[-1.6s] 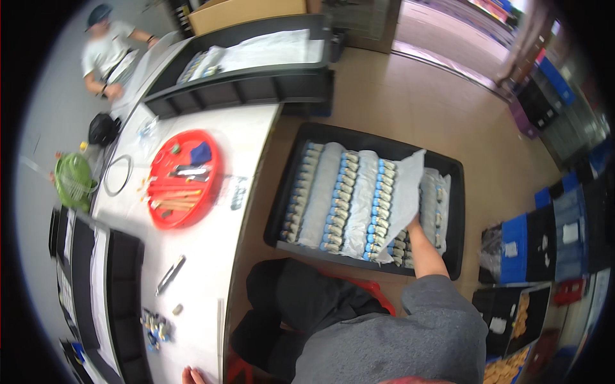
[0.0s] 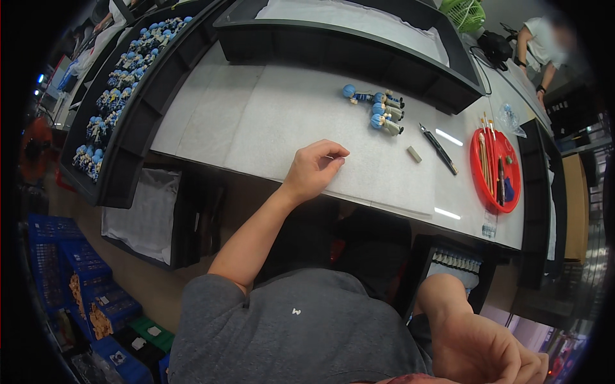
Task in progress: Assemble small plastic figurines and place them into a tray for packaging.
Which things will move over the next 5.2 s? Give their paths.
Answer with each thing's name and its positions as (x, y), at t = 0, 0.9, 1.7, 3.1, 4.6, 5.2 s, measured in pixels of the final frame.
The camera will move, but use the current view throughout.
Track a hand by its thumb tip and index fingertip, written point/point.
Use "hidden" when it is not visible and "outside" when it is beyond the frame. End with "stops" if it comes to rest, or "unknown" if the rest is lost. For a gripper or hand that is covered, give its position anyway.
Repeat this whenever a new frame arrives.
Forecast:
blue-haired figurine: (358, 95) (358, 95) (358, 95) (346, 146) (348, 153) (447, 376)
left hand: (341, 161)/(346, 156) (333, 158)/(338, 152) (341, 149)/(347, 142) (338, 132)/(344, 128) (333, 158)/(335, 132) (317, 129)/(322, 119)

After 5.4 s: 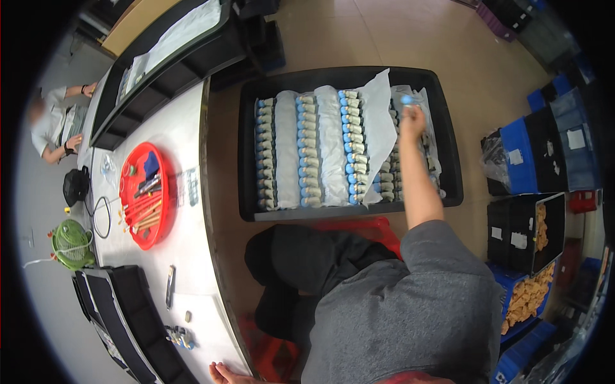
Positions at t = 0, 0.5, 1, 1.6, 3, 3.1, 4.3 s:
blue-haired figurine: (408, 106) (366, 97) (377, 103) hidden hidden hidden hidden
white tissue paper sheet: (378, 130) (350, 133) (369, 135) (369, 135) hidden hidden hidden
left hand: (217, 367)/(213, 366) (218, 367)/(212, 364) (220, 364)/(214, 362) (223, 353)/(218, 353) stops
right hand: (405, 108)/(412, 105) (366, 103)/(368, 95) (378, 106)/(377, 101) (382, 57)/(392, 47) (215, 344)/(209, 347) stops

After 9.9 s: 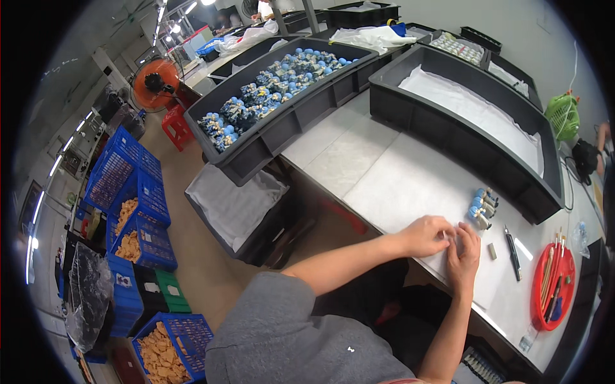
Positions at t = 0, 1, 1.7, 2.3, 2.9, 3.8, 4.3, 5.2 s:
blue-haired figurine: (479, 218) (479, 218) (479, 218) (460, 210) (466, 227) (460, 240) (461, 234) outside
left hand: (444, 243)/(450, 235) (455, 204)/(462, 189) (483, 228)/(500, 208) (451, 217)/(457, 201) (457, 224)/(463, 211) (454, 226)/(464, 224) (448, 232)/(458, 211) outside
right hand: (453, 242)/(458, 230) (443, 245)/(451, 234) (460, 246)/(465, 235) (458, 240)/(463, 229) (469, 239)/(477, 230) (459, 251)/(471, 238) (471, 251)/(477, 237) outside

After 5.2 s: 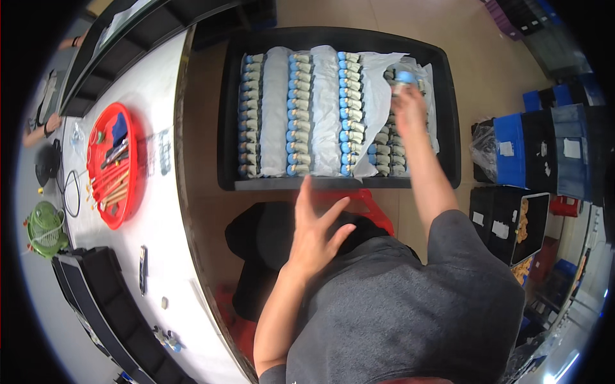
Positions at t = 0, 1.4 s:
blue-haired figurine: (404, 84) (375, 59)
white tissue paper sheet: (375, 108) (350, 121)
left hand: (347, 226)/(342, 200) (340, 153)/(332, 144)
right hand: (398, 87)/(400, 81) (373, 61)/(374, 52)

